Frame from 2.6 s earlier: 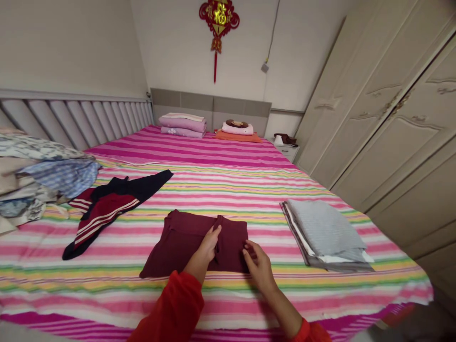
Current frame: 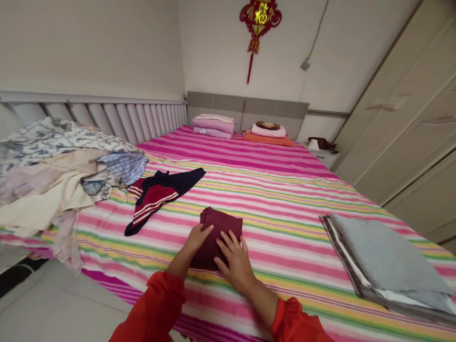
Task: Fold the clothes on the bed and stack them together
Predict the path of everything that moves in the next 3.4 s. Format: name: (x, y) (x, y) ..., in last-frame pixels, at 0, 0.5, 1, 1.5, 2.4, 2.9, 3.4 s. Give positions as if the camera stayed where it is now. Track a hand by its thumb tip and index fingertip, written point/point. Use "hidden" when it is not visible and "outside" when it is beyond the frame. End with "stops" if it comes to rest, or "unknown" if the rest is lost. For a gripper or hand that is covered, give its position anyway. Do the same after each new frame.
maroon garment: (217, 237) (215, 237) (219, 237) (216, 236) (216, 236) (261, 265) (379, 246)
left hand: (214, 225)/(213, 228) (206, 219)/(206, 214) (232, 229)/(238, 223) (205, 234)/(201, 221) (207, 245)/(204, 234) (216, 233)/(212, 228) unknown
right hand: (218, 258)/(216, 241) (217, 263)/(215, 241) (218, 273)/(215, 248) (213, 246)/(208, 233) (223, 233)/(222, 228) (275, 258)/(270, 246) (389, 240)/(379, 230)

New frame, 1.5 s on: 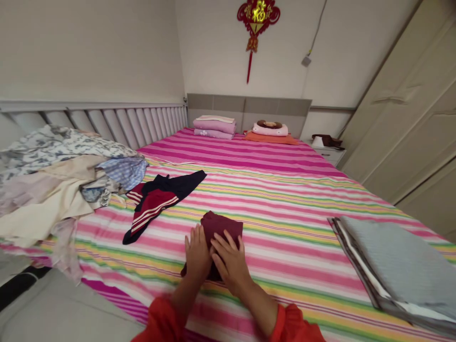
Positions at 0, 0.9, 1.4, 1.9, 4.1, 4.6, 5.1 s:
maroon garment: (217, 243) (218, 243) (268, 276) (408, 257) (420, 267) stops
navy and red T-shirt: (160, 196) (160, 196) (160, 196) (160, 196) hidden (174, 207) (216, 258)
left hand: (206, 240)/(202, 226) (209, 252)/(205, 240) (218, 239)/(213, 234) unknown
right hand: (214, 254)/(209, 240) (225, 240)/(224, 234) (281, 268)/(275, 254) (411, 249)/(398, 236) (278, 266)/(278, 253) (278, 266)/(277, 251) (273, 303)/(274, 277)

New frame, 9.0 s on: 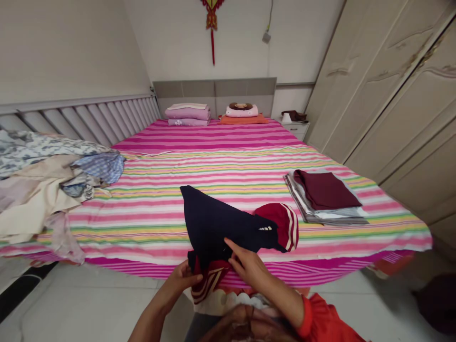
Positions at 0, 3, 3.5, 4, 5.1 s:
navy and red T-shirt: (228, 231) (227, 240) (220, 113) (220, 191) (215, 204)
left hand: (204, 275)/(205, 261) (165, 197)/(169, 197) (124, 101)/(139, 101) (180, 220)/(181, 217) (222, 239)/(222, 235)

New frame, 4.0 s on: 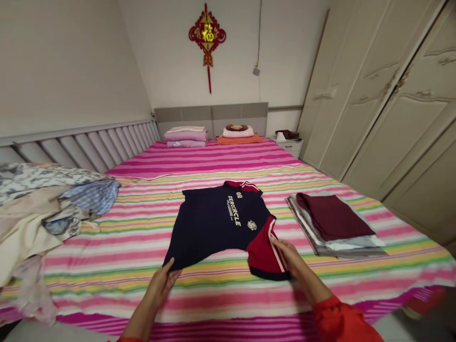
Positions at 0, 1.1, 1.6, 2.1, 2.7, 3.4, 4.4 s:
navy and red T-shirt: (219, 221) (214, 237) (215, 239) (216, 244) (214, 240) (215, 242) (217, 241)
left hand: (175, 259)/(176, 255) (224, 283)/(224, 277) (263, 283)/(255, 291) (244, 280)/(239, 287) (220, 237)/(219, 226) (221, 240)/(222, 230) (223, 239)/(223, 230)
right hand: (266, 241)/(267, 242) (271, 233)/(274, 233) (271, 230)/(278, 236) (279, 241)/(282, 243) (260, 202)/(262, 203) (246, 189)/(245, 188) (258, 195)/(264, 197)

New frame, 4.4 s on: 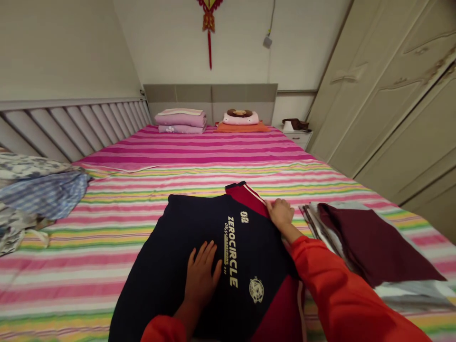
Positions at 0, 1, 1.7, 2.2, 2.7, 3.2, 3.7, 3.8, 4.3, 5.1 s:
left hand: (217, 262)/(218, 248) (216, 257)/(218, 247) (198, 207)/(198, 199) (220, 226)/(218, 215) (199, 237)/(197, 224) (144, 263)/(140, 251) (134, 291)/(139, 271) (135, 291)/(141, 270) (135, 291)/(140, 269) (263, 322)/(262, 295)
right hand: (265, 201)/(273, 204) (265, 230)/(269, 220) stops

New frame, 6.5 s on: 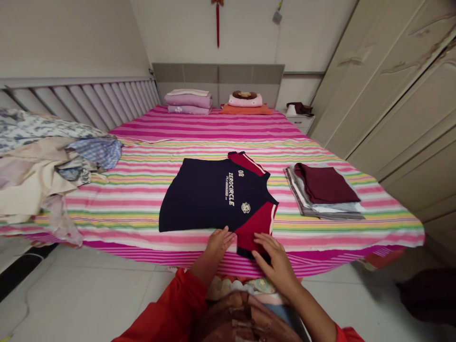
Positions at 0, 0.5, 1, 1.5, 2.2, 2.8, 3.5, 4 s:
navy and red T-shirt: (217, 195) (219, 194) (216, 194) (217, 191) (218, 182) stops
left hand: (228, 225)/(224, 227) (215, 221)/(213, 219) unknown
right hand: (254, 250)/(252, 244) (244, 238)/(235, 231) (267, 234)/(272, 231) (270, 214)/(267, 213) (250, 175)/(248, 176) (259, 189)/(259, 183) (268, 202)/(257, 197) (243, 217)/(234, 203)

